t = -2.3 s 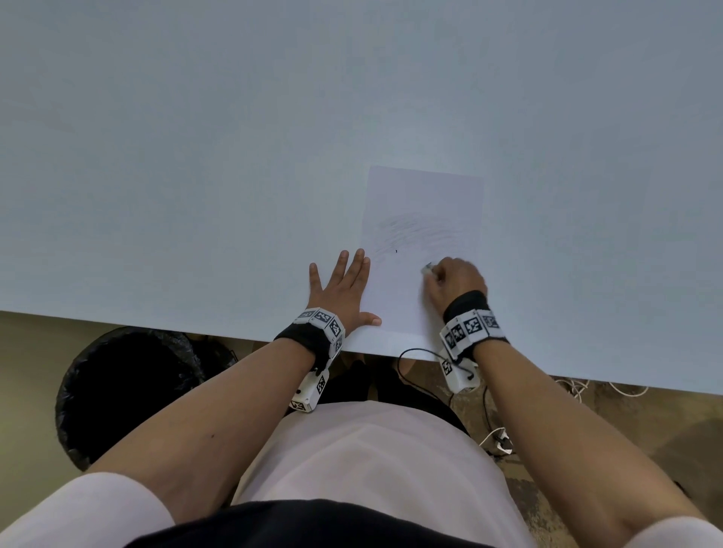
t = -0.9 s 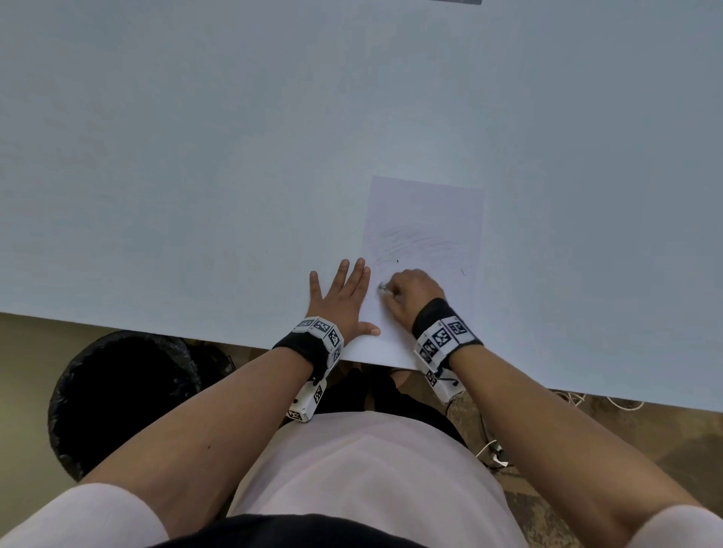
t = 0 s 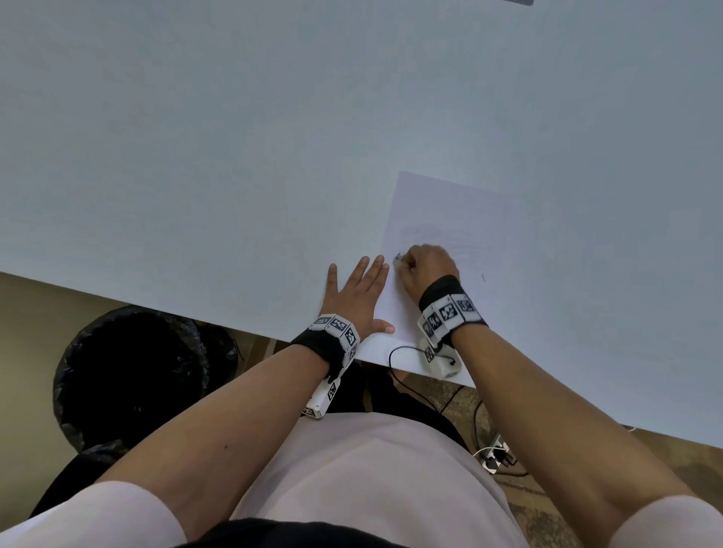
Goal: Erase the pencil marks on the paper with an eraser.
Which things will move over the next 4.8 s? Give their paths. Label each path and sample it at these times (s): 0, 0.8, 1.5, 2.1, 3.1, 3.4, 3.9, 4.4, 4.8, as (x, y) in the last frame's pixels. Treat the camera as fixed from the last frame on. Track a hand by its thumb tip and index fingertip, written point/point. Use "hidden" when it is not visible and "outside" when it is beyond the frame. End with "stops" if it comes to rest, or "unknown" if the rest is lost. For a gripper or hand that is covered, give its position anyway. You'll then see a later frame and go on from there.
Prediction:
small white eraser: (399, 260) (400, 265) (418, 238) (417, 237) (403, 220) (402, 266) (451, 288) (428, 302) (462, 288)
left hand: (395, 323)/(384, 264) (396, 323)/(383, 264) (395, 326)/(383, 265) (395, 325)/(382, 265) (395, 326)/(382, 264) (394, 326)/(382, 265) (398, 321)/(383, 266) (407, 318)/(392, 255) (409, 319)/(393, 255)
right hand: (400, 263)/(408, 275) (404, 261)/(413, 273) (420, 240)/(429, 252) (418, 237)/(425, 249) (405, 218)/(412, 230) (409, 267)/(413, 276) (453, 290)/(457, 294) (430, 307)/(433, 310) (464, 287)/(468, 298)

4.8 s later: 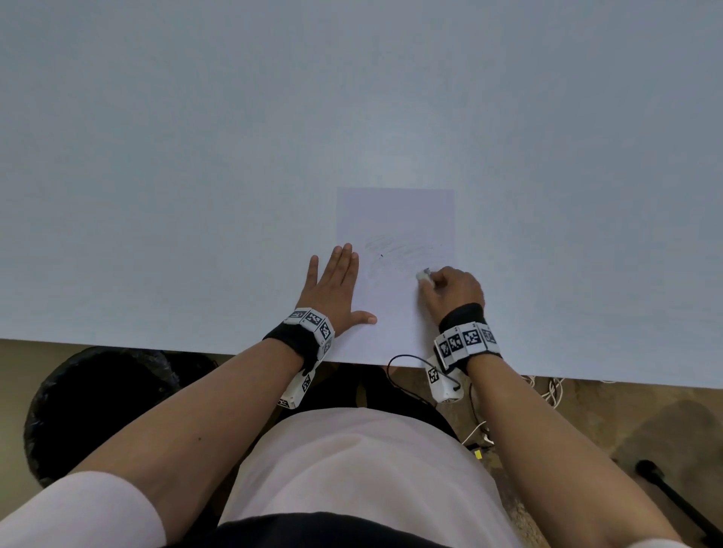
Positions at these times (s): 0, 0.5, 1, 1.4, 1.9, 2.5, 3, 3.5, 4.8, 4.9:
small white eraser: (424, 276) (410, 279) (400, 276) (366, 293) (366, 281) (379, 257) (372, 256) (385, 232) (359, 246) (369, 239)
right hand: (425, 274)/(432, 284) (412, 278)/(419, 293) (404, 272)/(413, 288) (374, 286)/(386, 298) (369, 282)/(379, 293) (382, 258)/(392, 270) (380, 255)/(390, 264) (387, 230)/(398, 242) (364, 242)/(373, 253) (371, 235)/(380, 246)

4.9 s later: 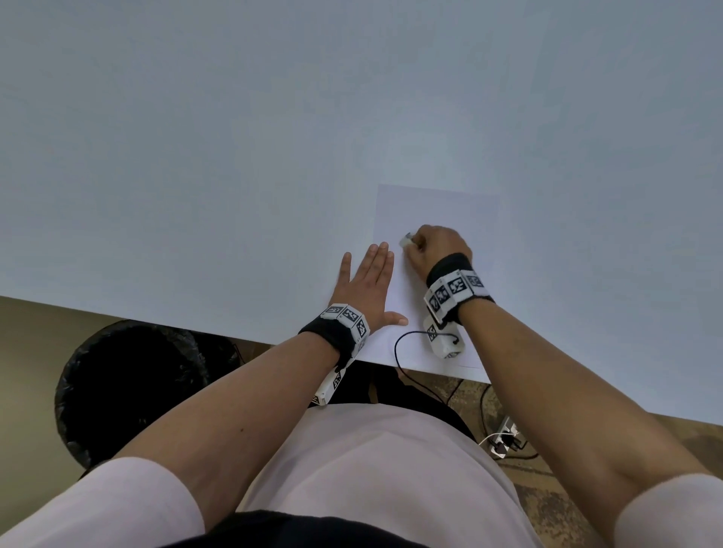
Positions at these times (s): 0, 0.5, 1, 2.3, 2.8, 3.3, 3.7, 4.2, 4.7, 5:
small white eraser: (407, 240) (433, 237) (424, 238) (429, 239) (418, 251) (417, 252) (414, 244) (410, 243) (420, 228) (411, 254)
right hand: (410, 235)/(417, 247) (434, 236)/(440, 247) (424, 236)/(430, 249) (425, 241)/(433, 255) (422, 248)/(430, 263) (426, 244)/(433, 259) (422, 238)/(430, 253) (413, 239)/(421, 252) (426, 224)/(433, 237) (416, 250)/(424, 267)

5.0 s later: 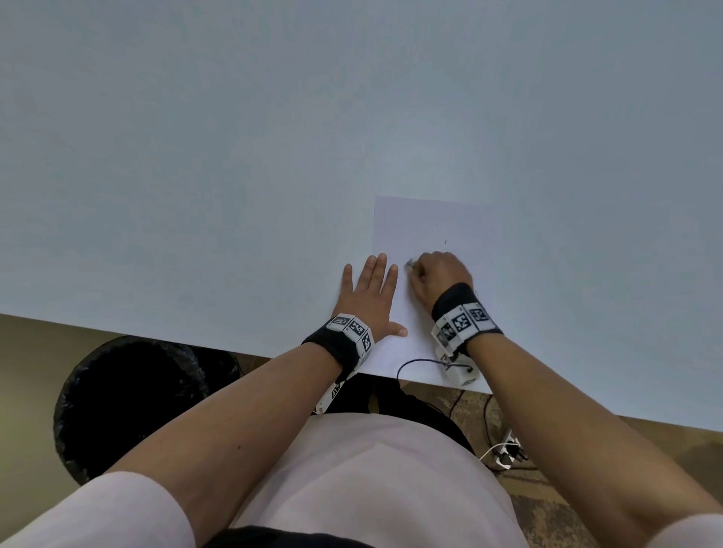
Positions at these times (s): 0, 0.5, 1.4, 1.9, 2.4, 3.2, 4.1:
small white eraser: (409, 266) (445, 263) (427, 279) (427, 276) (449, 254) (439, 251) (441, 271)
left hand: (407, 327)/(390, 264) (406, 326)/(390, 263) (424, 336)/(405, 266) stops
right hand: (413, 261)/(422, 277) (448, 264)/(453, 276) (432, 276)/(440, 290) (435, 271)/(443, 284) (451, 255)/(459, 267) (439, 249)/(448, 259) (447, 267)/(454, 281)

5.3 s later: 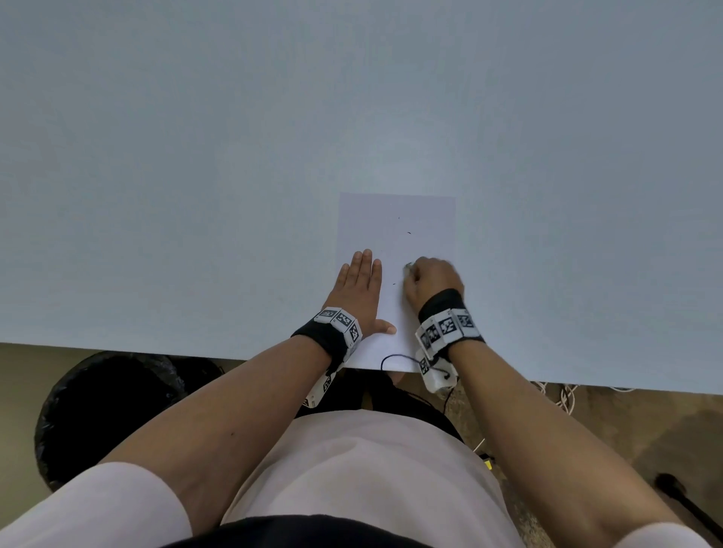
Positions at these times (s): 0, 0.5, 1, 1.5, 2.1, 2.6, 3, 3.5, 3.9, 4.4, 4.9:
small white eraser: (408, 269) (399, 286) (393, 285) (393, 276) (393, 242) (378, 248) (390, 267) (399, 273) (400, 277) (411, 270) (409, 269)
right hand: (405, 271)/(412, 284) (401, 283)/(411, 299) (398, 279)/(407, 295) (395, 275)/(405, 289) (392, 242)/(400, 252) (385, 241)/(395, 252) (400, 259)/(411, 271) (402, 270)/(412, 283) (404, 272)/(411, 285) (412, 269)/(418, 281) (413, 266)/(420, 280)

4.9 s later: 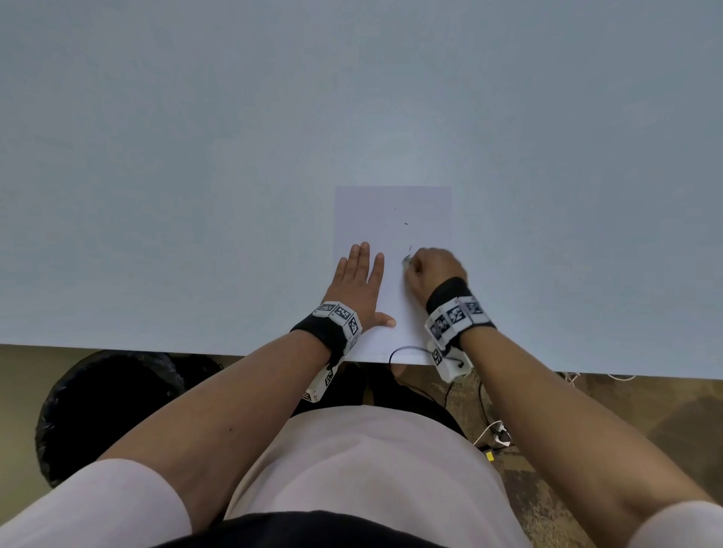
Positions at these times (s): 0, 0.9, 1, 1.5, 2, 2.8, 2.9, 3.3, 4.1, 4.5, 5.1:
small white eraser: (407, 261) (424, 248) (387, 265) (389, 261) (396, 233) (434, 235) (435, 236) (433, 262) (434, 259) (443, 244) (433, 240)
right hand: (411, 258)/(418, 272) (416, 250)/(420, 262) (391, 262)/(399, 274) (394, 255)/(404, 266) (398, 230)/(409, 236) (437, 233)/(445, 245) (430, 237)/(437, 252) (437, 261)/(444, 275) (431, 264)/(437, 278) (442, 245)/(448, 257) (428, 243)/(436, 260)

